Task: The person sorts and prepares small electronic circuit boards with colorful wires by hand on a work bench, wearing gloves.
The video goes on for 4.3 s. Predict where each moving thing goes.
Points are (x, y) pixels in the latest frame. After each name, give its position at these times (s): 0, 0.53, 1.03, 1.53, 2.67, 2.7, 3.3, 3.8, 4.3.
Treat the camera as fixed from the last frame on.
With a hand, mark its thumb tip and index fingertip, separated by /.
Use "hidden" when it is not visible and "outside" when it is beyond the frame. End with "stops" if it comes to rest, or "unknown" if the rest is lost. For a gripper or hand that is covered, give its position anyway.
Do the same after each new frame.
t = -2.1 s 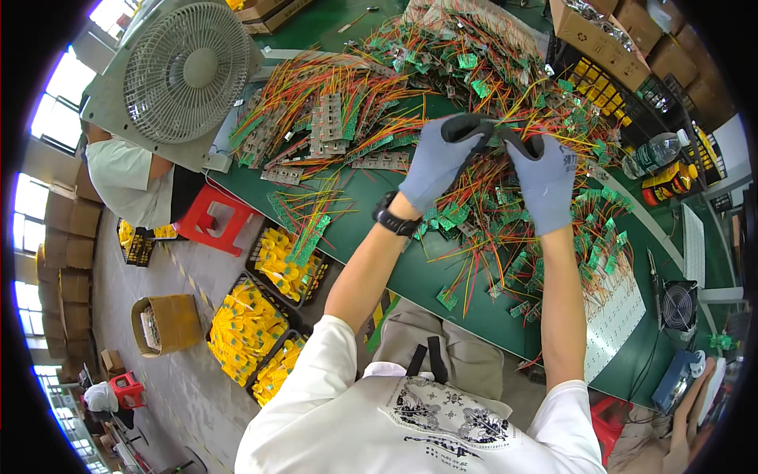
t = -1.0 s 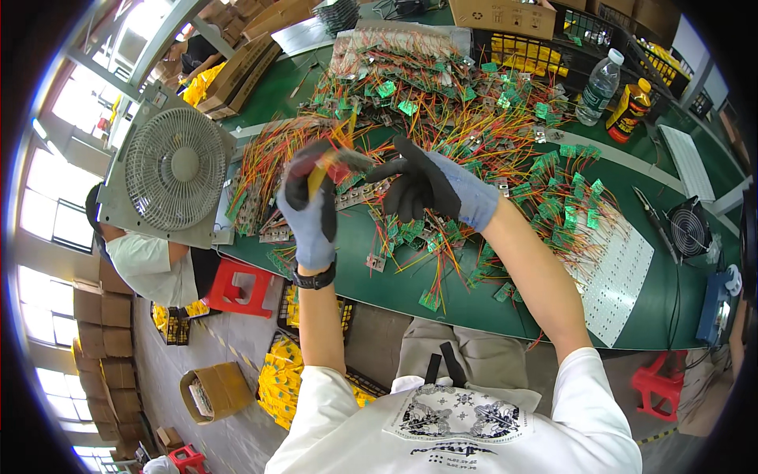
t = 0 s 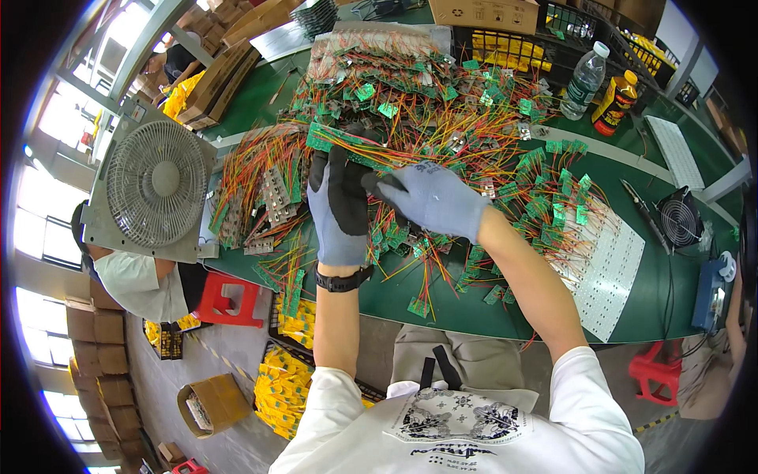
green circuit board strip with red and yellow wires: (346, 145) (373, 167) (382, 162) (374, 168) (377, 138) (383, 135) (385, 138) (406, 159) (397, 160)
left hand: (342, 155)/(348, 138) (382, 166)/(383, 154) (377, 162)/(385, 153) (380, 170)/(380, 163) (364, 121)/(386, 113) (367, 120)/(393, 113) (374, 155)/(376, 142) (321, 176)/(303, 153) (384, 181)/(386, 162)
right hand: (384, 189)/(393, 181) (395, 157)/(410, 156) (399, 153)/(410, 152) (390, 169)/(405, 153) (405, 138)/(428, 145) (398, 145)/(422, 153) (404, 141)/(418, 133) (410, 164)/(422, 146) (412, 144)/(411, 143)

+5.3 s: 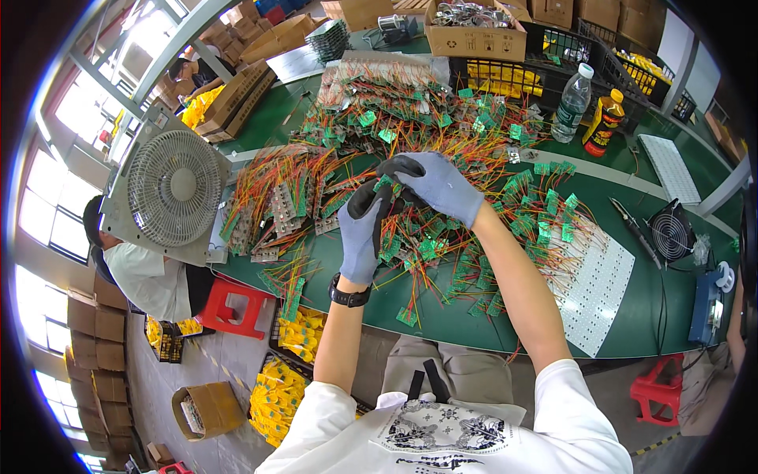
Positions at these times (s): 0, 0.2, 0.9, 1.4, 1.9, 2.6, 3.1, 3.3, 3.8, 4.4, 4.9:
green and silver circuit board strip with wires: hidden hidden (356, 182) (356, 182) (356, 182) (344, 184) (348, 180) (352, 179) (346, 182) (335, 170) (378, 196)
left hand: (384, 193)/(384, 177) (385, 195)/(384, 182) (340, 201)/(333, 182) (340, 211)/(328, 197) (340, 207)/(329, 193) (327, 205)/(321, 197) (328, 203)/(324, 194) (332, 201)/(327, 192) (329, 208)/(324, 201) (333, 198)/(325, 183) (377, 210)/(365, 186)
right hand: (394, 176)/(388, 171) (392, 182)/(394, 170) (419, 150)/(431, 130) (409, 154)/(418, 145) (398, 173)/(417, 171) (424, 278)/(440, 253) (476, 310)/(472, 279) (484, 328)/(470, 295) (402, 192)/(431, 184) (385, 174)/(393, 197) (399, 179)/(405, 175)

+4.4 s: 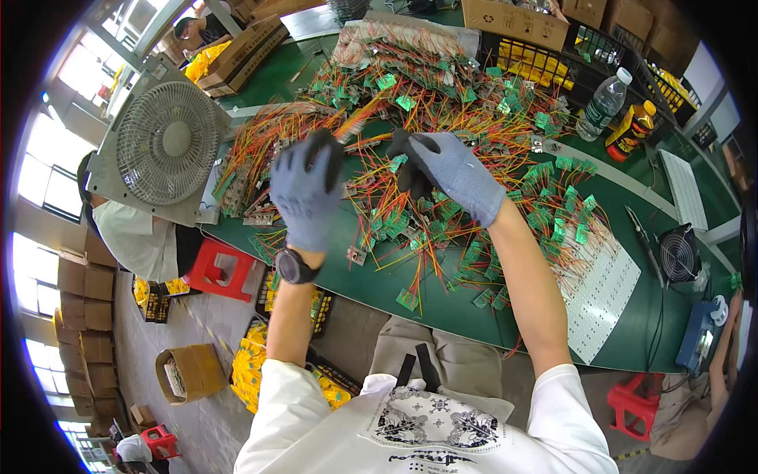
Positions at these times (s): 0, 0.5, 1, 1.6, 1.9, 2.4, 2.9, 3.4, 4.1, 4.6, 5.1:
green and silver circuit board strip with wires: (346, 133) (388, 166) (365, 161) (369, 164) (365, 160) (368, 165) (365, 163) (372, 174) (357, 175) (354, 189) (354, 189)
eyeglasses: hidden hidden hidden hidden outside (382, 429) (607, 264) (656, 162) (638, 175) (619, 186) (619, 186)
left hand: (339, 163)/(332, 145) (386, 181)/(376, 153) (362, 174)/(352, 157) (364, 174)/(356, 159) (362, 171)/(354, 158) (362, 176)/(354, 162) (362, 171)/(354, 158) (374, 178)/(367, 164) (355, 174)/(349, 157) (412, 261)/(414, 232) (406, 183)/(435, 155)
right hand: (403, 143)/(408, 170) (417, 151)/(424, 147) unknown

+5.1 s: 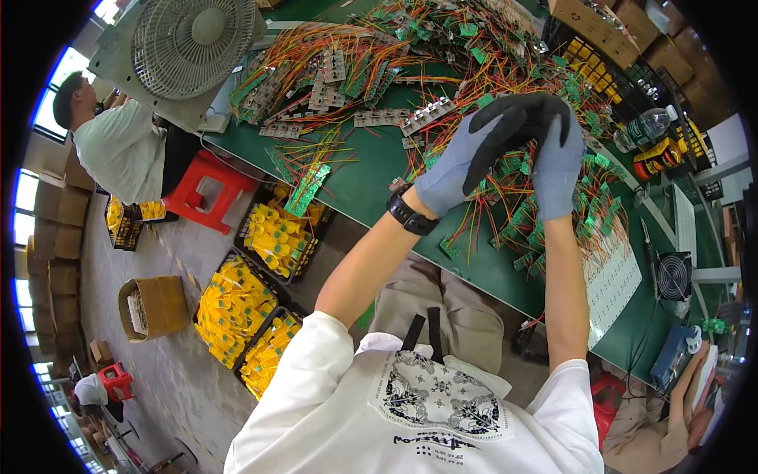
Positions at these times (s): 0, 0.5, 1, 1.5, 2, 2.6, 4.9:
left hand: (526, 121)/(542, 108) (564, 191)/(569, 145) (435, 276)/(453, 262) (431, 411)/(439, 413) outside unknown
right hand: (548, 115)/(546, 103) (590, 117)/(588, 123) (563, 129)/(561, 151) (618, 120)/(608, 123) (621, 120)/(607, 131) (602, 118)/(591, 130) (605, 113)/(597, 121)

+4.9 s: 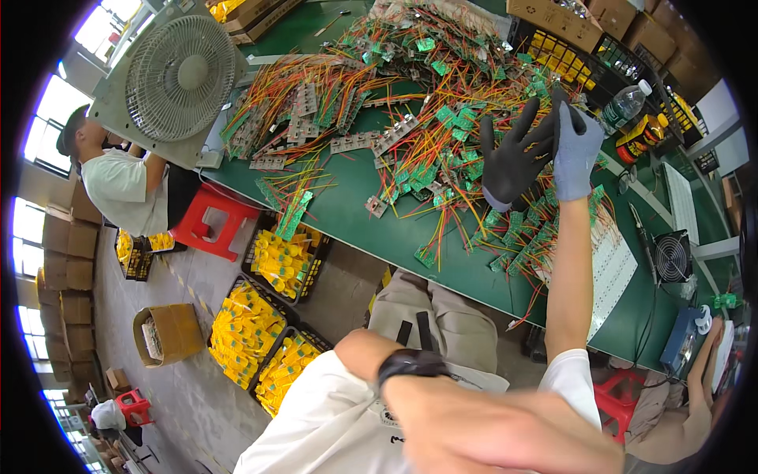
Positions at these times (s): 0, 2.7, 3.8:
right hand: (558, 100)/(553, 110) (519, 112)/(519, 120) (514, 108)/(514, 101)

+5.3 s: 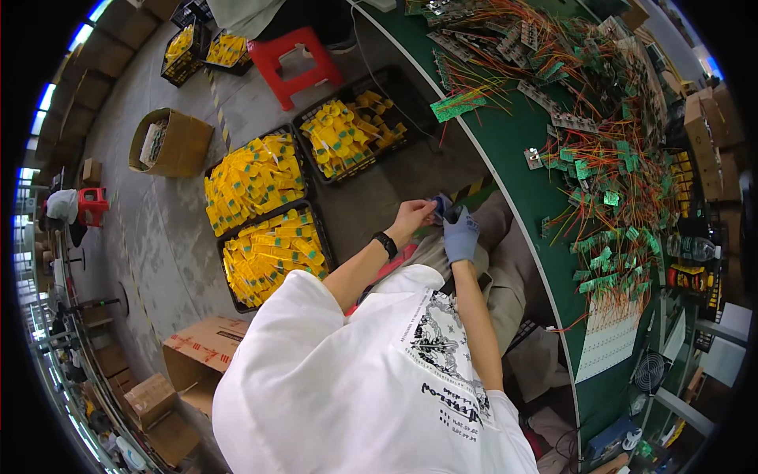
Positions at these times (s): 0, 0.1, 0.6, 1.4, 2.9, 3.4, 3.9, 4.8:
left hand: (435, 204)/(436, 211) (435, 207)/(432, 211) (432, 221)/(437, 213) (447, 183)/(454, 180) (444, 190)/(439, 179) (465, 166)/(475, 168) (460, 231)/(471, 217) (438, 200)/(436, 196)
right hand: (445, 212)/(453, 209) (444, 214)/(455, 212) (443, 212)/(448, 215) (444, 221)/(450, 223) (441, 210)/(446, 215) (461, 217)/(464, 220) (469, 228)/(476, 228) (454, 221)/(459, 216)

